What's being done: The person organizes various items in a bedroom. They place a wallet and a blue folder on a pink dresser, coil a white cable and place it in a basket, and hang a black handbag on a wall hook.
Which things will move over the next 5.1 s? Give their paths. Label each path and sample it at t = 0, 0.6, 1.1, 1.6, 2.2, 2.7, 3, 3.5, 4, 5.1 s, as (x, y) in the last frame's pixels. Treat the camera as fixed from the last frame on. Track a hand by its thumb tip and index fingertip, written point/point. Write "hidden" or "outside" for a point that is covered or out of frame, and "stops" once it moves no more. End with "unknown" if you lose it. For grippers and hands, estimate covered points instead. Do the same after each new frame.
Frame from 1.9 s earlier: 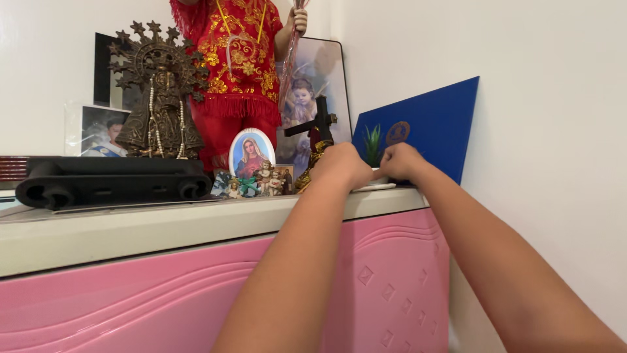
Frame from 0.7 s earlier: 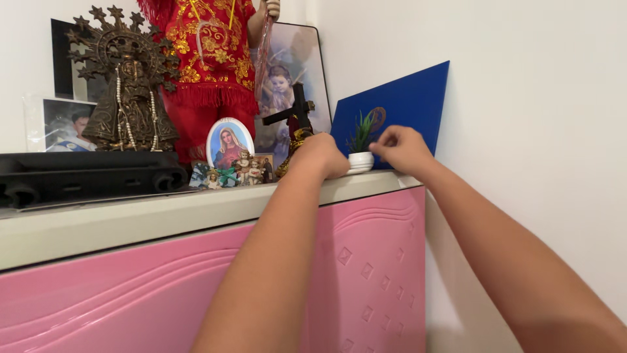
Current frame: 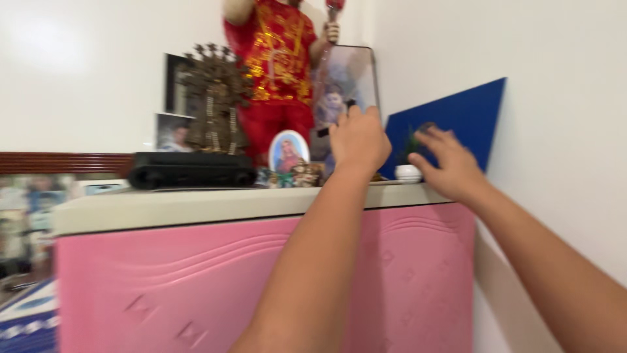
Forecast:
left hand: (377, 130)/(372, 118) (210, 131)/(164, 74) unknown
right hand: (411, 158)/(419, 134) (278, 126)/(301, 83) outside unknown

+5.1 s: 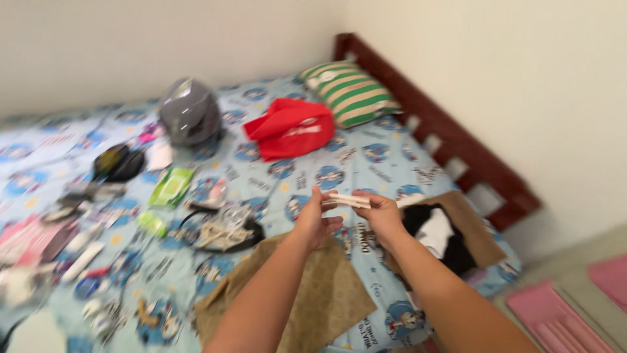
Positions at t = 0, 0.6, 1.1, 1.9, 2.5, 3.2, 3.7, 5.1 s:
folded white paper: (348, 200) (528, 148) hidden hidden hidden hidden hidden hidden
left hand: (317, 191)/(336, 195) (503, 151)/(489, 128) unknown
right hand: (354, 207)/(353, 197) (547, 160)/(555, 139) unknown

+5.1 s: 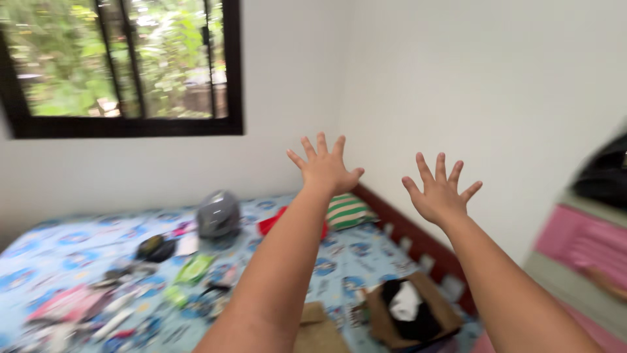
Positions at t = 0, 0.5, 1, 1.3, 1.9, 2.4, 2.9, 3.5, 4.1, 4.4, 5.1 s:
white cord: hidden hidden (196, 316) (196, 316) (196, 316) (196, 316) (196, 316) (181, 327) (200, 309) (239, 295) (411, 308)
thin pen with black tip: hidden hidden hidden hidden hidden hidden hidden hidden (191, 316) (232, 281) (408, 240)
left hand: (360, 174)/(339, 136) (249, 224)/(234, 180) (156, 274)/(134, 228) (101, 328)/(79, 282) outside/(139, 325) outside/(189, 331) outside outside (197, 327)/(173, 313) (238, 285)/(240, 279) (411, 243)/(415, 237)
right hand: (404, 182)/(420, 156) (285, 226)/(302, 199) (205, 269)/(223, 233) (171, 309)/(188, 270) (244, 338)/(255, 307) (264, 337)/(266, 311) (210, 337)/(211, 335) (204, 345)/(207, 338) (221, 317)/(216, 310) (252, 289)/(250, 285) (439, 271)/(430, 273)

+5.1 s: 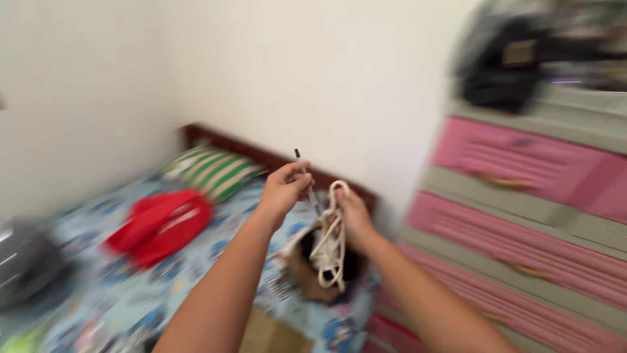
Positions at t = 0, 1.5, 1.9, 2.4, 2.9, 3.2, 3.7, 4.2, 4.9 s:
white cord: (331, 240) outside outside outside outside outside outside outside (452, 238)
thin pen with black tip: (305, 173) outside hidden hidden hidden hidden hidden hidden hidden
left hand: (309, 176)/(310, 166) outside outside (598, 74)/(616, 73) (610, 68)/(621, 66) (611, 71)/(607, 69) outside outside (431, 102)/(431, 106)
right hand: (340, 191)/(332, 196) outside/(626, 152) outside outside outside outside outside outside (453, 97)/(446, 110)

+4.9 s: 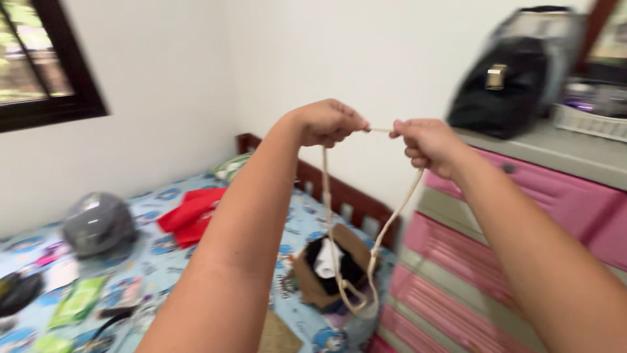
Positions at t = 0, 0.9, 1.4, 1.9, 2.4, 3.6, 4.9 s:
white cord: (358, 265) (119, 309) (129, 294) (165, 211) (149, 230) (108, 242) (127, 245)
left hand: (364, 126)/(366, 131) (128, 170)/(129, 173) (68, 204)/(71, 199) outside outside (14, 209)/(13, 195) (93, 244)/(91, 238)
right hand: (396, 123)/(391, 136) (127, 189)/(126, 190) (163, 175)/(162, 176) (261, 155)/(264, 160) (280, 164)/(279, 182) (134, 257)/(136, 266) (116, 221)/(107, 224)

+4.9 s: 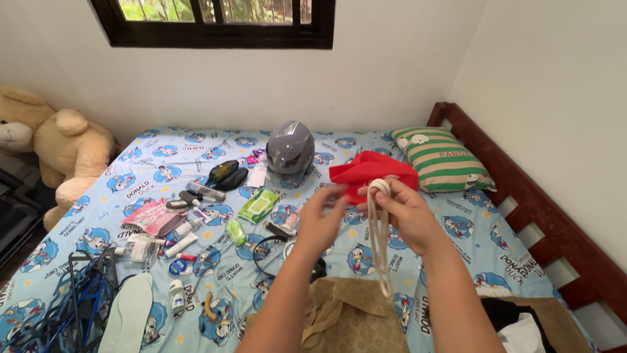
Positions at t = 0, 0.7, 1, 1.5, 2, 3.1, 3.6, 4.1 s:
white cord: (379, 226) (372, 225) (382, 231) (379, 237) (386, 217) (395, 238) (411, 207) (481, 229)
left hand: (345, 203)/(342, 193) (383, 202)/(381, 199) (384, 211)/(382, 207) (391, 222)/(394, 214) (377, 167)/(379, 160) (406, 208)/(407, 200) (398, 181)/(398, 163) (455, 222)/(445, 219)
right hand: (380, 195)/(368, 193) (382, 201)/(374, 187) (382, 199)/(385, 191) (380, 203)/(376, 187) (380, 231)/(376, 239) (418, 187)/(384, 222) (435, 201)/(417, 222) (554, 195)/(479, 190)

